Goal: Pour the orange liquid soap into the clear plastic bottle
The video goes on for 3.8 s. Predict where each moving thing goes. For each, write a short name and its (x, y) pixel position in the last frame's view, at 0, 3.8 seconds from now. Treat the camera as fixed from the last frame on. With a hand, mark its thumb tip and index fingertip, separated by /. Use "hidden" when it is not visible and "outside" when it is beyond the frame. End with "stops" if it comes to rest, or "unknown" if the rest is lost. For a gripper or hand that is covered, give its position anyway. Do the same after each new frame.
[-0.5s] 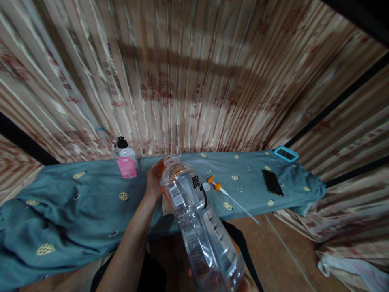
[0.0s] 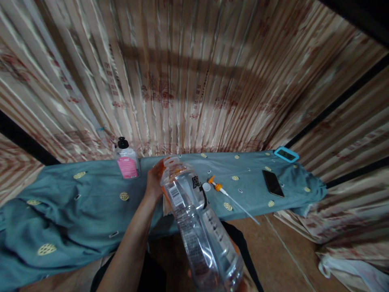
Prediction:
right hand: (213, 223)/(205, 210) (242, 271)/(207, 218)

